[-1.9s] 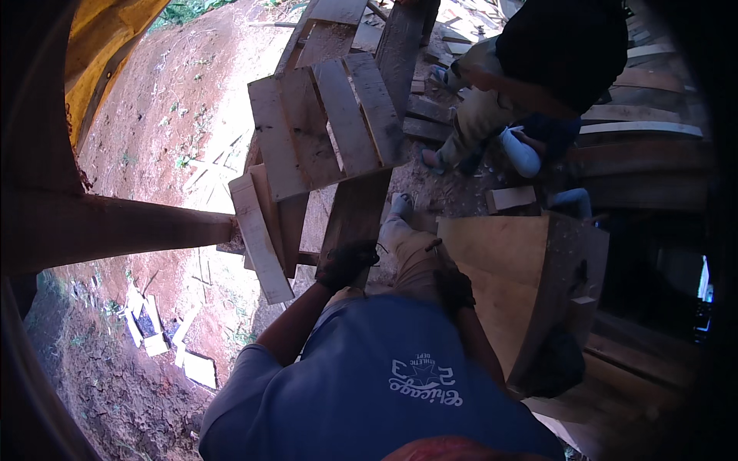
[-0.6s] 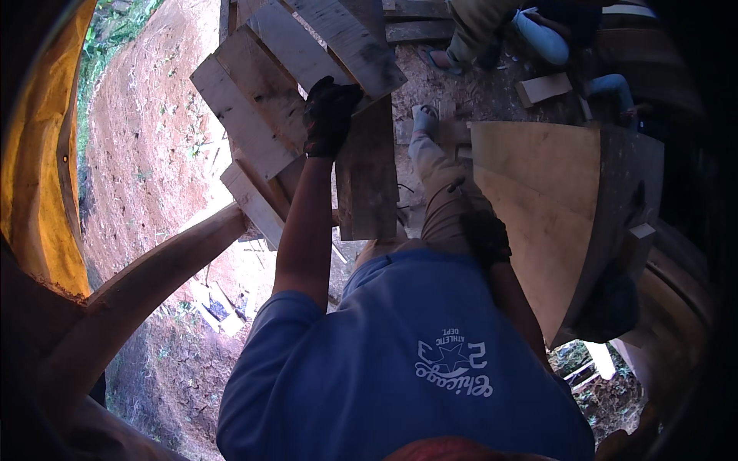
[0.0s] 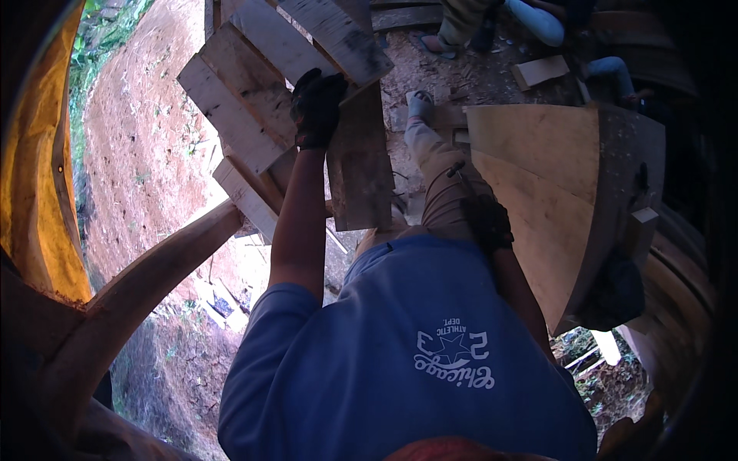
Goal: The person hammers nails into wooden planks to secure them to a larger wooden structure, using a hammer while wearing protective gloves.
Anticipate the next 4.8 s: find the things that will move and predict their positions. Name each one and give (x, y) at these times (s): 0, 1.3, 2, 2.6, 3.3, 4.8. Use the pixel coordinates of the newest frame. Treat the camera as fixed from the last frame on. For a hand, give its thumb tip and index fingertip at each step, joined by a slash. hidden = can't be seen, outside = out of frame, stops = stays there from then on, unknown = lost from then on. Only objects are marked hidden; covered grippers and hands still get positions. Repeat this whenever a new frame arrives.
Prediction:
hammer with metal head and wooden handle: (464, 181) (369, 91) (370, 92) (372, 92) (367, 89) (388, 77)
left hand: (340, 89)/(341, 82) (347, 85)/(347, 89) (350, 88)/(352, 85) (349, 86)/(353, 86) (356, 87)/(356, 85) (358, 91)/(356, 87)
right hand: (464, 204)/(474, 205) (393, 115)/(388, 97) (391, 113)/(386, 97) (394, 115)/(386, 98) (392, 114)/(386, 96) (406, 115)/(402, 92)

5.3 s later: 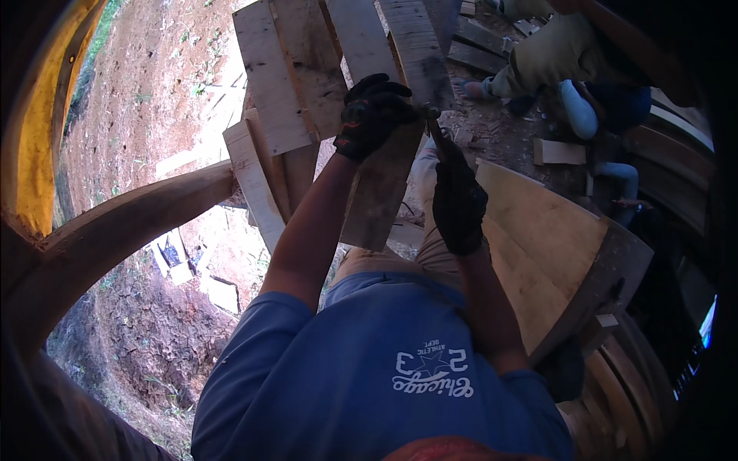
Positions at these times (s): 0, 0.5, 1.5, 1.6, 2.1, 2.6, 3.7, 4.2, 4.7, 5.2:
hammer with metal head and wooden handle: (435, 130) (436, 122) (451, 126) (454, 131) (433, 126) (448, 131) (495, 173) (475, 217) stops
left hand: (405, 117)/(406, 115) (408, 116)/(407, 113) (411, 115)/(408, 111) (411, 115)/(409, 112) (412, 116)/(410, 111) (412, 117)/(409, 112) (378, 95)/(385, 89) (358, 136)/(364, 128) (367, 112)/(379, 99) (377, 107)/(385, 99)
right hand: (440, 168)/(448, 144) (447, 164)/(448, 140) (449, 163)/(455, 138) (450, 164)/(455, 140) (444, 163)/(446, 152) (448, 164)/(450, 155) (486, 207)/(483, 203) (469, 242)/(466, 239) stops

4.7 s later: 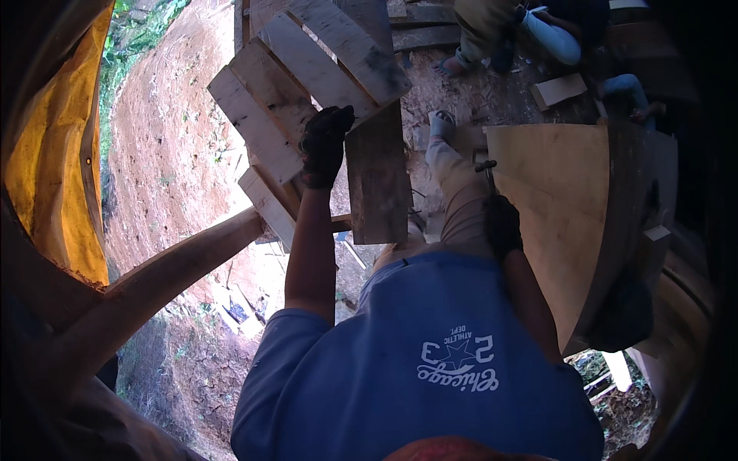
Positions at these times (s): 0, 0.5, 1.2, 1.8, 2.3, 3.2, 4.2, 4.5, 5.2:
hammer with metal head and wooden handle: (490, 179) (490, 180) (491, 181) (491, 179) (490, 179) (491, 179) (491, 180) (490, 180) (418, 117)
left hand: (341, 122)/(346, 108) (353, 115)/(357, 106) (356, 108)/(354, 103) (355, 109)/(352, 103) (356, 109)/(354, 104) (360, 107)/(357, 104) (361, 106)/(358, 103) (362, 108)/(360, 105) (367, 108)/(372, 103)
right hand: (490, 203)/(488, 203) (489, 205)/(488, 204) (490, 206)/(488, 203) (491, 205)/(489, 202) (492, 201)/(488, 201) (491, 204)/(490, 199) (490, 206)/(486, 204) (488, 207)/(486, 204) (440, 151)/(438, 147)

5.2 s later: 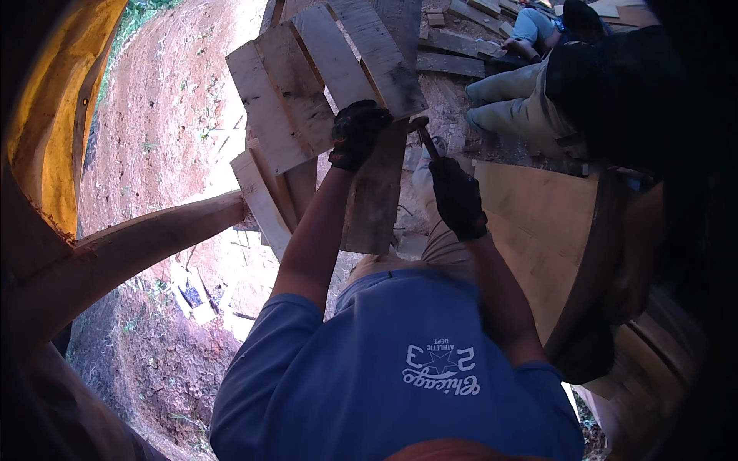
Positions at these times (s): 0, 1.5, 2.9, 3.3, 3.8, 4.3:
hammer with metal head and wooden handle: (426, 138) (410, 123) (410, 125) (405, 127) (425, 130) (404, 129)
right hand: (439, 174)/(437, 169) (422, 154)/(423, 146) (420, 158)/(421, 148) (418, 156)/(421, 148) (422, 155)/(426, 156) (416, 157)/(421, 159)

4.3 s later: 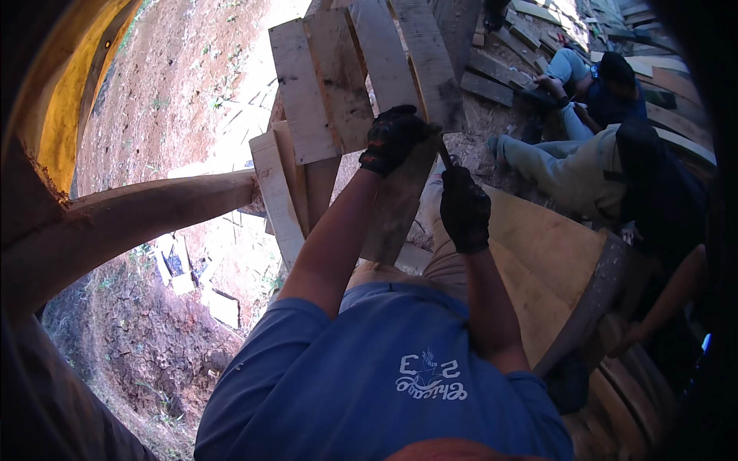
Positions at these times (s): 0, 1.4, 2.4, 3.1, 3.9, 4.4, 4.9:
hammer with metal head and wooden handle: (442, 148) (471, 168) (462, 146) (479, 153) (451, 161) (445, 158) (476, 171)
left hand: (419, 129)/(423, 128) (425, 142)/(428, 120) (427, 132)/(423, 128) (424, 133)/(422, 124) (416, 140)/(420, 90) stops
right hand: (448, 178)/(451, 181) (468, 205)/(467, 198) (454, 186)/(457, 186) (469, 196)/(470, 194) (444, 198)/(450, 185) (446, 192)/(451, 183) (450, 196)/(458, 189)

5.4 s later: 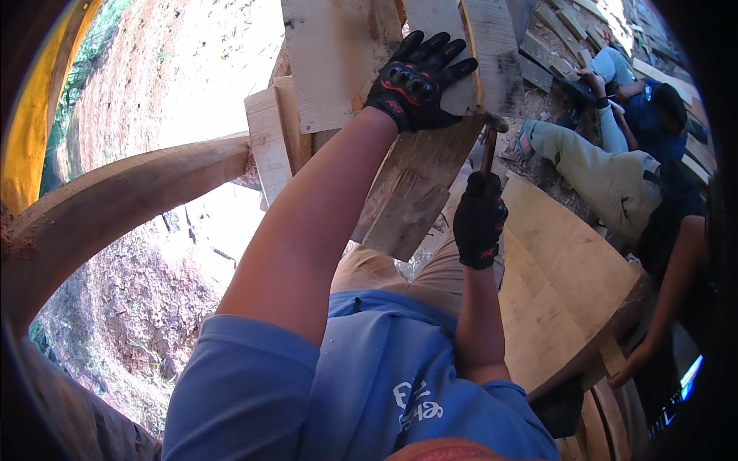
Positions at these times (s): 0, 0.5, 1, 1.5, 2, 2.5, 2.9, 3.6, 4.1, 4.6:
hammer with metal head and wooden handle: (489, 146) (524, 161) (537, 193) (496, 142) (546, 182) (522, 188) (495, 176) (479, 153) (470, 151) (471, 151)
left hand: (459, 113)/(474, 62) (460, 113)/(473, 59) (460, 112)/(473, 61) (461, 112)/(475, 60) (461, 116)/(472, 58) (476, 116)/(464, 55) (471, 116)/(464, 55) (467, 119)/(466, 60) (470, 122)/(471, 65) (464, 118)/(467, 65)
right hand: (485, 183)/(486, 180) (495, 190)/(498, 186) (495, 193)/(500, 192) (490, 182)/(493, 184) (503, 196)/(507, 191) (507, 218)/(509, 217) (486, 214)/(490, 211) (476, 192)/(487, 176) (467, 186)/(477, 170) (470, 186)/(478, 169)

